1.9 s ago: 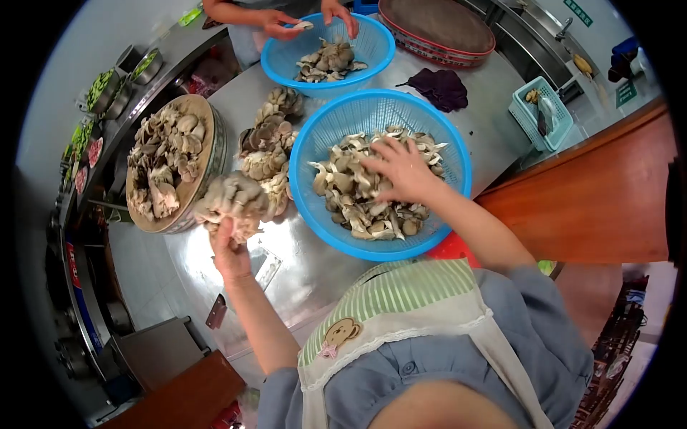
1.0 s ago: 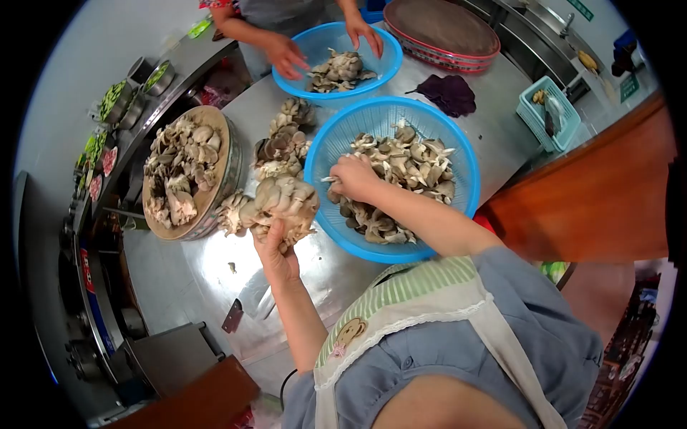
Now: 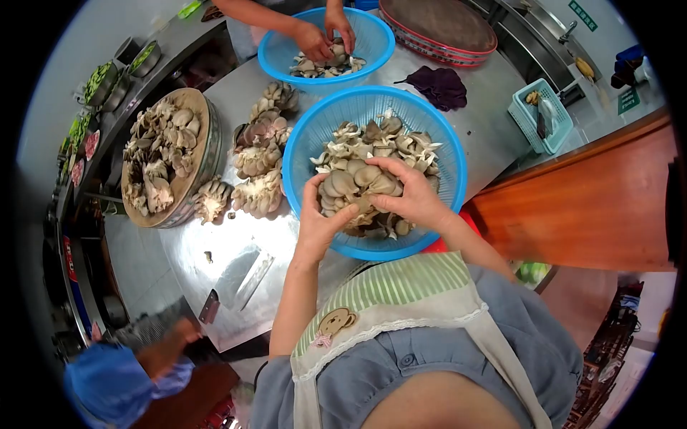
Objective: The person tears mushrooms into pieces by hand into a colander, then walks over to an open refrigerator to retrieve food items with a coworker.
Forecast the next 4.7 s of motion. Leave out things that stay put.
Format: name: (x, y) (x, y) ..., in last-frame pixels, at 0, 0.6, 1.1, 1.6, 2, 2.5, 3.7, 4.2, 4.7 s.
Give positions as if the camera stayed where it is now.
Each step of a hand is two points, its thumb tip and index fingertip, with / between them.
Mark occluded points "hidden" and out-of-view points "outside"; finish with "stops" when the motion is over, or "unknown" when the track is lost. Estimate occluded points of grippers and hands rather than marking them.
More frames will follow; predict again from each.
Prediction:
large oyster mushroom cluster: (357, 191) (363, 196) (365, 198) (363, 200) (372, 194) (371, 191) (375, 194) (379, 193) (381, 194)
left hand: (356, 205)/(330, 173) (358, 197)/(349, 174) (356, 196)/(351, 176) (360, 196)/(354, 177) (353, 192)/(350, 177) (353, 189)/(348, 176) (361, 194)/(357, 166) (372, 202)/(373, 191) (376, 201)/(375, 196)
right hand: (372, 202)/(368, 161) (382, 200)/(369, 166) (381, 206)/(372, 197) (379, 204)/(376, 197) (421, 170)/(424, 166) (474, 130)/(476, 129) (389, 193)/(383, 172) stops

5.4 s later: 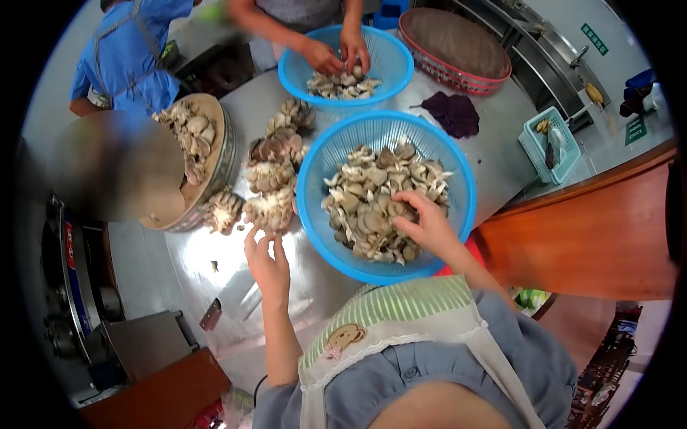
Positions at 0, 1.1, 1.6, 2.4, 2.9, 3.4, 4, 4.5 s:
large oyster mushroom cluster: (381, 223) (362, 218) (353, 206) (354, 201) (358, 201) (357, 217) (382, 227) (395, 223)
left hand: (277, 239)/(274, 240) (367, 228)/(369, 205) (359, 224)/(361, 201) (359, 215)/(365, 198) (359, 213)/(365, 198) (375, 235)/(369, 194) (371, 222)/(363, 196) (421, 230)/(419, 206)
right hand: (398, 221)/(399, 199) (387, 224)/(387, 199) (383, 223)/(382, 198) (383, 221)/(384, 196) (385, 224)/(383, 197) (378, 225)/(377, 196) (418, 243)/(421, 229) (438, 215)/(436, 202)

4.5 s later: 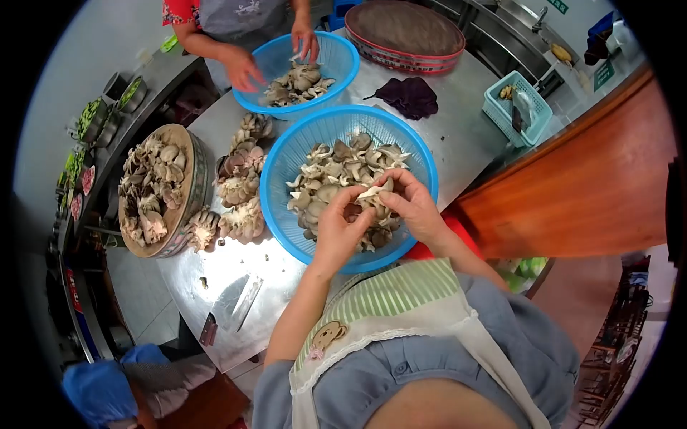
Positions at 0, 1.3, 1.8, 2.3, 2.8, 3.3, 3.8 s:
left hand: (373, 212)/(367, 189) (349, 213)/(344, 194) (342, 220)/(338, 203) (345, 202)/(337, 187) (329, 198)/(328, 191) (345, 196)/(351, 177) (335, 218)/(319, 184)
right hand: (382, 194)/(380, 182) (369, 193)/(371, 168) (359, 213)/(351, 198) (357, 194)/(354, 188) (391, 171)/(391, 157) (350, 205)/(351, 190) (370, 204)/(369, 180)

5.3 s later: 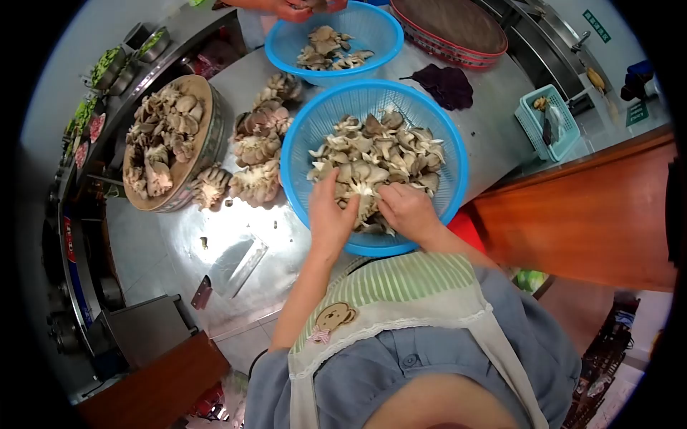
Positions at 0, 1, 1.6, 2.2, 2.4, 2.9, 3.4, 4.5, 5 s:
left hand: (356, 198)/(336, 170) (365, 179)/(366, 150) (355, 209)/(355, 170) (349, 200)/(338, 165) (352, 204)/(346, 167) (353, 172)/(357, 169) (346, 198)/(336, 152) (372, 190)/(371, 165) (374, 185)/(373, 180)
right hand: (381, 200)/(386, 199) (405, 178)/(404, 158) (369, 183)/(374, 178) (377, 215)/(372, 208) (402, 179)/(402, 167) (394, 196)/(392, 186) (377, 177)/(374, 155) (396, 194)/(399, 182) (400, 190)/(390, 171)

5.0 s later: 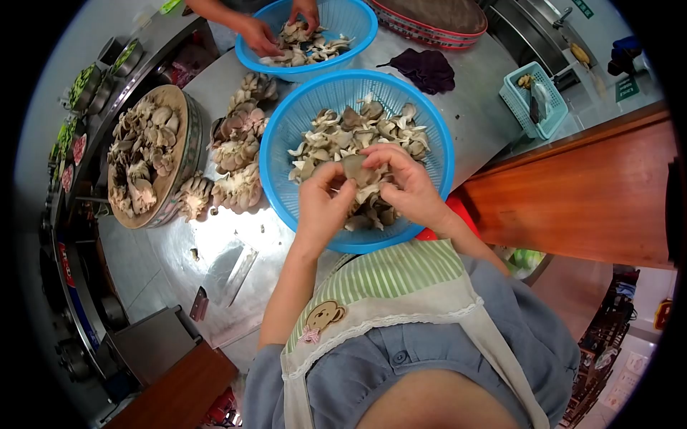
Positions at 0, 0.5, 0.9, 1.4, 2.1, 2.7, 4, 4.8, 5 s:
large oyster mushroom cluster: (349, 197) (349, 197) (349, 197) (342, 195) (333, 180) (330, 173) (332, 177) (339, 179) (342, 181)
left hand: (356, 183)/(355, 177) (359, 177)/(354, 168) (328, 169)/(329, 163) (339, 218)/(334, 172) (335, 200)/(321, 155) (327, 192)/(321, 155) (326, 193)/(319, 159) (341, 194)/(332, 168) (336, 198)/(328, 169)
right hand: (383, 186)/(370, 167) (366, 181)/(363, 170) (388, 149)/(382, 143) (364, 204)/(355, 182) (348, 172)/(352, 162) (348, 186)/(333, 161) (370, 150)/(372, 136) (360, 172)/(353, 162) (378, 150)/(375, 130)

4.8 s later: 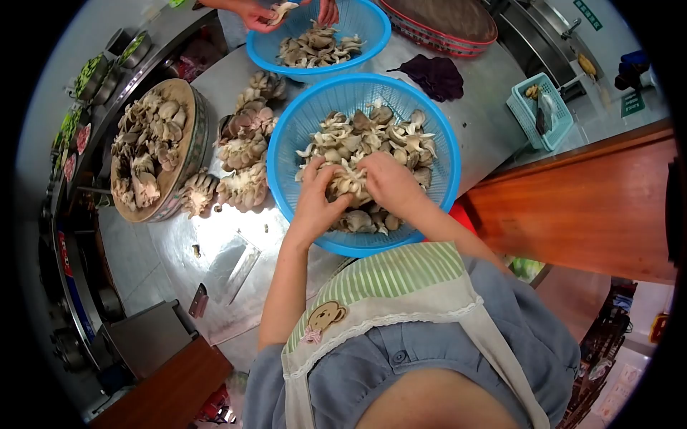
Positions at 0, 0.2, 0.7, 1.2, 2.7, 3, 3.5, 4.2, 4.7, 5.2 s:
left hand: (349, 198)/(341, 172) (344, 202)/(337, 173) (355, 199)/(328, 161) (357, 201)/(334, 159) (354, 203)/(335, 154) (356, 202)/(329, 154) (360, 201)/(339, 158) (364, 201)/(337, 155) (348, 184)/(346, 173) (316, 178)/(320, 156)
right hand: (369, 177)/(363, 166) (388, 156)/(386, 136) (360, 212)/(360, 177) (359, 211)/(364, 178) (397, 168)/(385, 152) (382, 173)/(379, 143) (362, 186)/(361, 171) (387, 162)/(383, 155) (379, 163)/(377, 152) (365, 171)/(366, 154)

